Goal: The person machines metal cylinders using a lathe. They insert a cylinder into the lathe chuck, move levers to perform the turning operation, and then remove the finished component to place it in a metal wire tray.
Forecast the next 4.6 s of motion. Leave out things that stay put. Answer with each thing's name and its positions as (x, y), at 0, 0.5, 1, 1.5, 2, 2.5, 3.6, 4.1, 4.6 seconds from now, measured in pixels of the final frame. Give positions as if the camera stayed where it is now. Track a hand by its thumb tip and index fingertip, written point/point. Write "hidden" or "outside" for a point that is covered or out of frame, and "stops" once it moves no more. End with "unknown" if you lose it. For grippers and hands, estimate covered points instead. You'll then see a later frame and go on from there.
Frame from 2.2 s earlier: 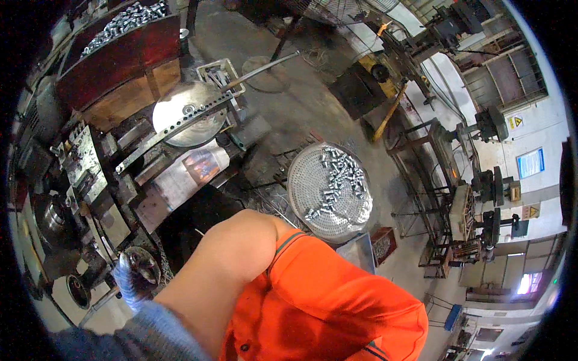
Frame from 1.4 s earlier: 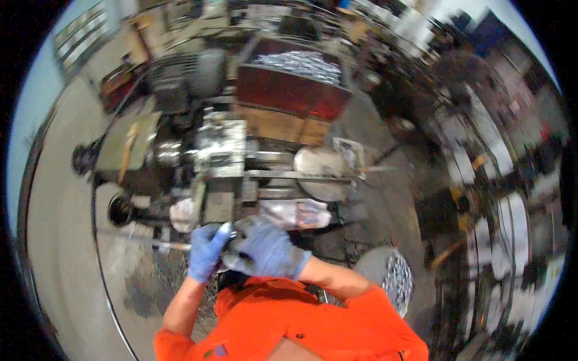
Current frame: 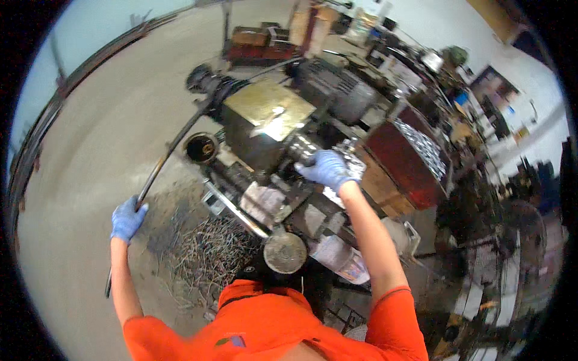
long curved clamping lever: (159, 166) (131, 150) (150, 155) stops
straight steel feed lever: (431, 270) (431, 270) (431, 270) (424, 268) (420, 281) (390, 314) (388, 315) stops
steel lever with round hub: (235, 210) (235, 210) (235, 210) (235, 210) (226, 202) (216, 200) stops
lathe tool carriage block: (349, 171) (349, 171) (349, 171) (349, 171) (338, 174) (330, 172) stops
left hand: (146, 206)/(137, 203) (118, 164)/(118, 163) (216, 202)/(209, 198) (192, 190)/(188, 185) (216, 161)/(212, 155) stops
right hand: (298, 166)/(310, 163) (300, 164)/(314, 165) (381, 223)/(387, 224) (416, 268)/(425, 265) (410, 277)/(419, 276) (384, 352)/(389, 355) (379, 353)/(384, 358) stops

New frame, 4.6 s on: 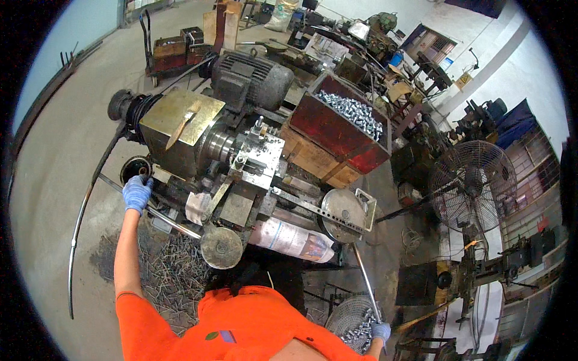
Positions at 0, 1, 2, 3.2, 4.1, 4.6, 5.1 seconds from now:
straight steel feed lever: (367, 283) (365, 283) (364, 285) (368, 279) (392, 232) stops
left hand: (150, 180)/(144, 179) (150, 179)/(144, 177) (149, 178)/(143, 178) (145, 178)/(140, 178) (160, 183)/(154, 186) (160, 183)/(156, 184) (139, 214)/(136, 212)
right hand: (373, 323)/(379, 327) (372, 325)/(378, 328) (368, 325)/(374, 329) (371, 289)/(380, 288) (246, 245)/(254, 243) (224, 242)/(232, 241) (237, 241)/(241, 239)

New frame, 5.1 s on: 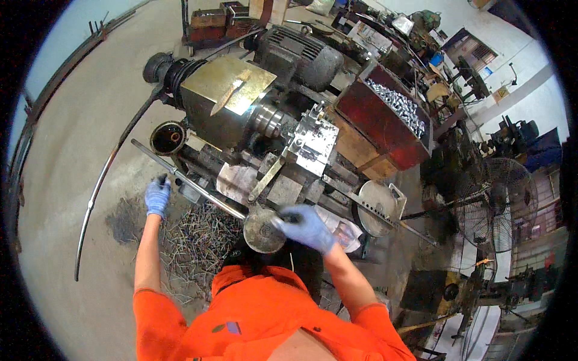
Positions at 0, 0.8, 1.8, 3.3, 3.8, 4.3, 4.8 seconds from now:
long curved clamping lever: (109, 161) (109, 161) (133, 169) (135, 161) stops
wooden-handled brush: (230, 91) (230, 91) (230, 91) (223, 62) (277, 127) (276, 150) (232, 90)
small metal cylinder: (283, 127) (283, 127) (281, 125) (360, 240) (364, 246) (360, 249) (375, 255)
left hand: (167, 180)/(164, 177) (194, 191)/(187, 189) (133, 200)/(122, 201) (226, 64)/(215, 67) (278, 130)/(273, 126) (274, 148)/(268, 145) (228, 97)/(227, 88)
right hand: (274, 222)/(278, 219) (345, 246)/(348, 243) (263, 136)/(281, 133) (352, 237)/(355, 232) (357, 243)/(361, 239) (355, 246)/(359, 242) (367, 251)/(371, 250)

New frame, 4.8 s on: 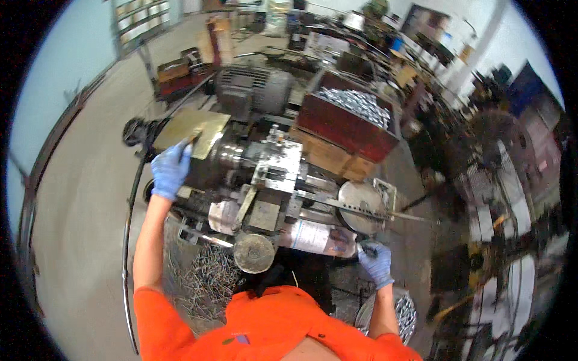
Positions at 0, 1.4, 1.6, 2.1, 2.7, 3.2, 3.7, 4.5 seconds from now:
long curved clamping lever: (128, 217) (128, 217) (128, 217) (126, 212) (126, 223) (125, 221) (103, 211) (110, 219)
steel lever with round hub: (197, 234) (183, 223) (200, 230) (182, 230) stops
small metal cylinder: hidden (361, 329) (377, 306) (263, 186) (239, 155) (237, 161) (243, 161) (243, 161)
left hand: (189, 147)/(186, 140) (205, 205)/(202, 205) (204, 209)/(201, 206) (122, 213)/(121, 209) (117, 252)/(117, 252) (127, 267)/(121, 266) (93, 242)/(91, 239) (168, 233)/(162, 229)
right hand: (358, 248)/(363, 246) (358, 328)/(363, 328) (373, 305)/(378, 302) (261, 194)/(261, 179) (227, 156)/(244, 155) (222, 150)/(239, 152) (230, 144)/(245, 148) (401, 212)/(405, 214)

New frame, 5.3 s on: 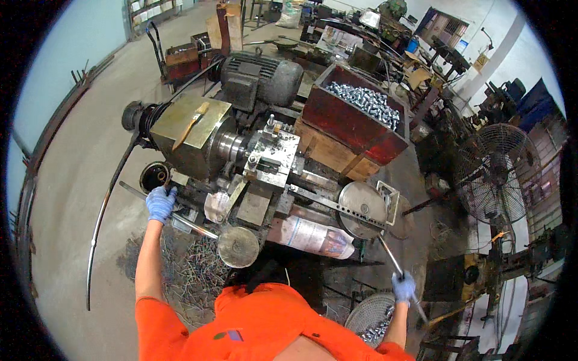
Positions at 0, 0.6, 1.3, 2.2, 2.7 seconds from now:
straight steel feed lever: (397, 269) (393, 279) stops
right hand: (395, 275)/(402, 277) (400, 319)/(407, 322) (398, 320)/(406, 322) stops

